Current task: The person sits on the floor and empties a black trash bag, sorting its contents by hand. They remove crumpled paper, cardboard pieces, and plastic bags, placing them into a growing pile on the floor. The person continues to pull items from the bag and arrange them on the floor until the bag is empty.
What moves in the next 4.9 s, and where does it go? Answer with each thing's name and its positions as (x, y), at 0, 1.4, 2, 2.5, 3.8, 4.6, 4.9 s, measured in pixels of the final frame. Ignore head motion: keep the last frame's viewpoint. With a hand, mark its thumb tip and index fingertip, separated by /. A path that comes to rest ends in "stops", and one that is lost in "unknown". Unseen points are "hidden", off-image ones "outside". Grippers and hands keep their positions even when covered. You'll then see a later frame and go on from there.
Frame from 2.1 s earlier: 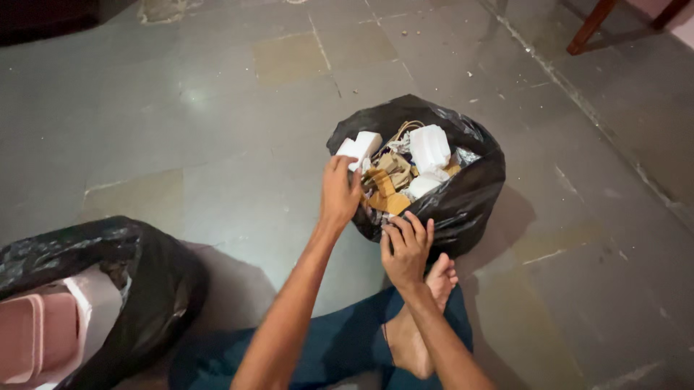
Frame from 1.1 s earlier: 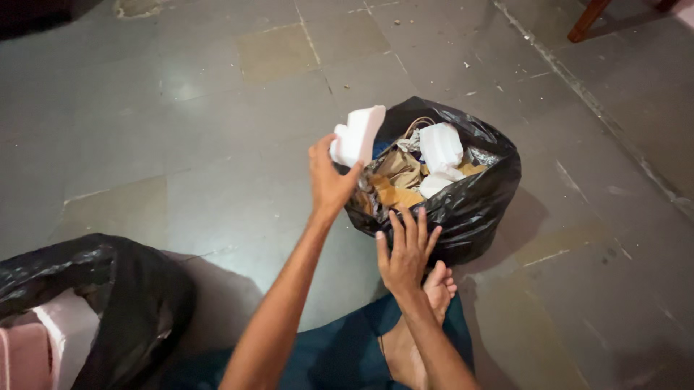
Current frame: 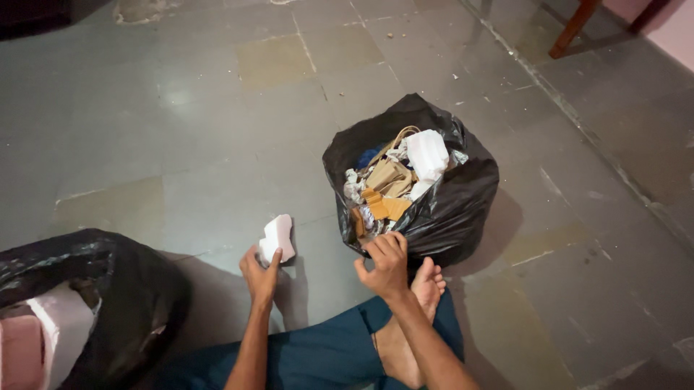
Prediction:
brown paper bag: (388, 174) (381, 183) (378, 190) (387, 197) (280, 208) (238, 190) (258, 151)
left hand: (279, 250)/(253, 246) (364, 196)/(350, 191) (361, 192)/(352, 186) (386, 218)/(373, 188) (278, 209)/(263, 192) (277, 208)/(267, 186) (266, 200)/(233, 168)
right hand: (360, 254)/(364, 248) (374, 241)/(387, 233) (371, 242)/(390, 223) (370, 244)/(391, 223) (332, 208)/(336, 195) (283, 197)/(307, 169) (305, 176)/(318, 153)

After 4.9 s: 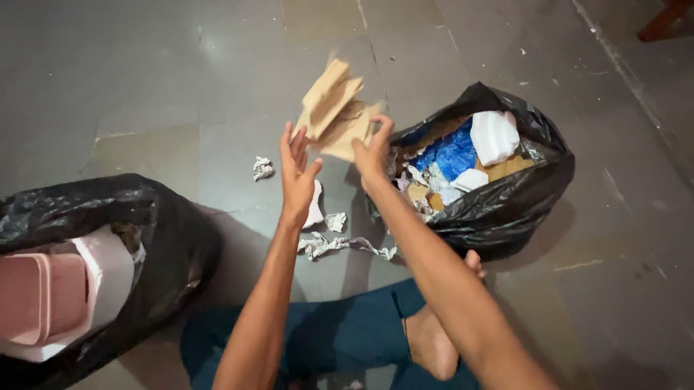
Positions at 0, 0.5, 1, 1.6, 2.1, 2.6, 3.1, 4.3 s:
brown paper bag: (339, 110) (400, 122) (376, 139) stops
handful of cardboard and paper scraps: (423, 197) (423, 197) (423, 197) (406, 189) (451, 176) (489, 163) (353, 156) (325, 226)
left hand: (319, 163)/(290, 124) (344, 187)/(337, 168) (384, 212)/(368, 195) (374, 193)/(378, 185) (393, 169)/(395, 156) (424, 176)/(419, 161) (313, 223)/(322, 215) (250, 221)/(273, 206)
right hand: (356, 142)/(375, 119) (399, 144)/(407, 130) (410, 161)/(419, 152) (403, 205)/(424, 175) (441, 182)/(452, 170) (476, 164)/(489, 152) (359, 170)/(360, 149) (403, 183)/(413, 154)

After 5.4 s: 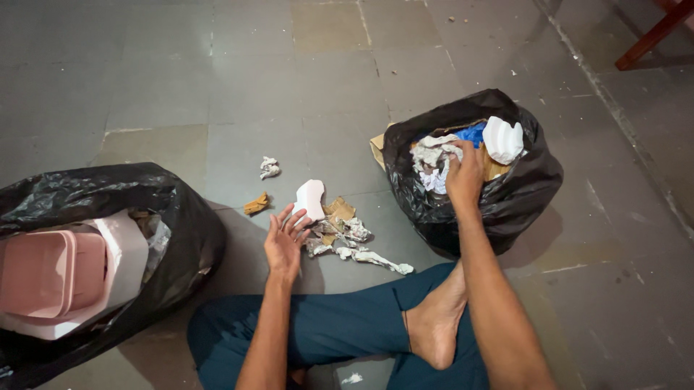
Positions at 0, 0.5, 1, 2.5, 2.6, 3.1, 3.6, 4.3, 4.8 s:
black trash bag of scraps: (477, 179) (477, 179) (477, 179) (477, 179) (477, 179) (474, 190) (483, 193) (492, 184) (493, 183)
small white foam piece: hidden hidden hidden hidden hidden hidden (516, 234) (528, 179) (369, 179)
crumpled newspaper wad: (435, 158) (438, 160) (329, 196) (351, 234) stops
left hand: (270, 216)/(292, 206) (270, 216)/(292, 206) (268, 218)/(290, 208) (269, 222)/(292, 212) (269, 222)/(292, 211) (307, 216)/(325, 215) (434, 172)/(407, 183) (428, 194)/(423, 177) (294, 237)/(303, 233)
right hand: (451, 156)/(455, 146) (465, 145)/(461, 136) (340, 183)/(339, 178) (370, 184)/(381, 170) (417, 168)/(429, 158) (518, 215)/(532, 205) (508, 243)/(516, 230) (508, 183)/(531, 178) (372, 195)/(376, 175)

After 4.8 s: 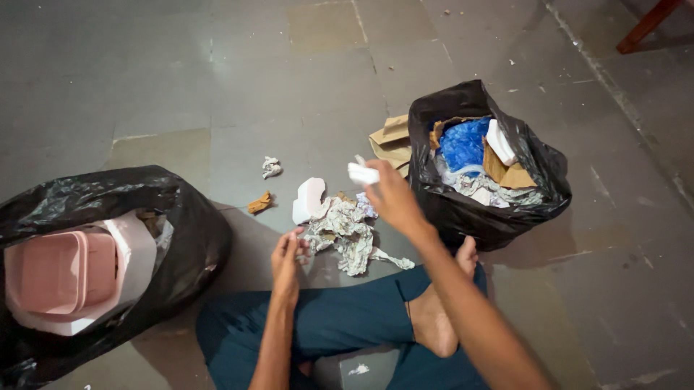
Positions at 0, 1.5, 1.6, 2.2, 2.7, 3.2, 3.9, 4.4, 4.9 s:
large white foam block: (500, 142) (386, 143) (348, 162) (336, 178) stops
small white foam piece: (363, 173) (340, 184) (340, 184) hidden hidden hidden hidden hidden hidden
flat brown cardboard piece: (505, 171) (505, 171) (505, 171) (505, 171) (521, 143) (339, 164) (319, 217) stops
crumpled white plastic and paper: (483, 188) (483, 188) (483, 188) (483, 188) (483, 188) (483, 188) (483, 188) (479, 170) (491, 130)
right hand: (369, 190)/(372, 169) (407, 173)/(415, 161) (360, 190)/(363, 177) (454, 159)/(461, 159) (521, 144)/(527, 153) (356, 176)/(346, 166) (436, 162)/(442, 160) (490, 178)/(496, 161) (506, 142)/(509, 131)

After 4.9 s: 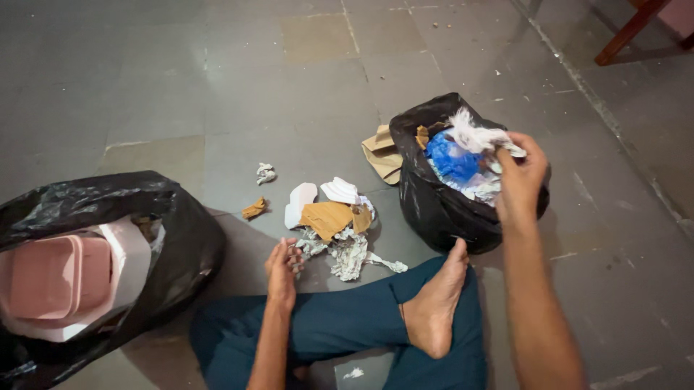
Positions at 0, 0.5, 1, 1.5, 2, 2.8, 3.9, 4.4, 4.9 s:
blue plastic bag: (452, 156) (452, 156) (452, 156) (459, 151) (477, 121) (312, 207) (320, 224) (313, 226) (308, 228)
clear plastic bag with crumpled lilac paper: hidden (476, 183) (476, 183) (476, 183) (476, 183) (476, 183) (467, 180) (467, 153) (496, 145)
crumpled white plastic and paper: (480, 136) (322, 212) (345, 208) stops
left hand: (283, 241)/(295, 242) (282, 241)/(294, 242) (281, 243)/(294, 242) (281, 244)/(294, 244) (282, 242)/(294, 243) (281, 243)/(293, 243) (302, 246)/(280, 234) (272, 248)/(271, 249) (274, 250)/(273, 250)
right hand: (495, 149)/(497, 138) (336, 210)/(323, 196) (388, 176)/(394, 171) (451, 179)/(452, 162) (489, 139)/(498, 122) (317, 231)/(321, 212) (466, 198)/(465, 178) (478, 155)/(483, 145) (511, 134)/(512, 125)

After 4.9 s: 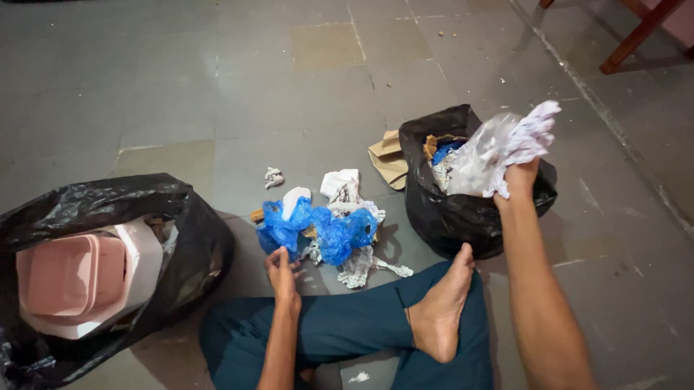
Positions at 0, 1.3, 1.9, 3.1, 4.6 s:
blue plastic bag: (317, 230) (318, 242) stops
clear plastic bag with crumpled lilac paper: (504, 148) (323, 214) stops
crumpled printed paper: (445, 171) (445, 171) (455, 159) (387, 164) (332, 175)
left hand: (284, 250)/(282, 251) (273, 252)/(271, 252) (284, 246)/(265, 244) (288, 244)/(299, 250) (284, 246)/(294, 251)
right hand: (519, 138)/(520, 129) (375, 166)/(382, 159) (447, 179)/(454, 158) (386, 151)/(391, 152) (442, 151)/(450, 141)

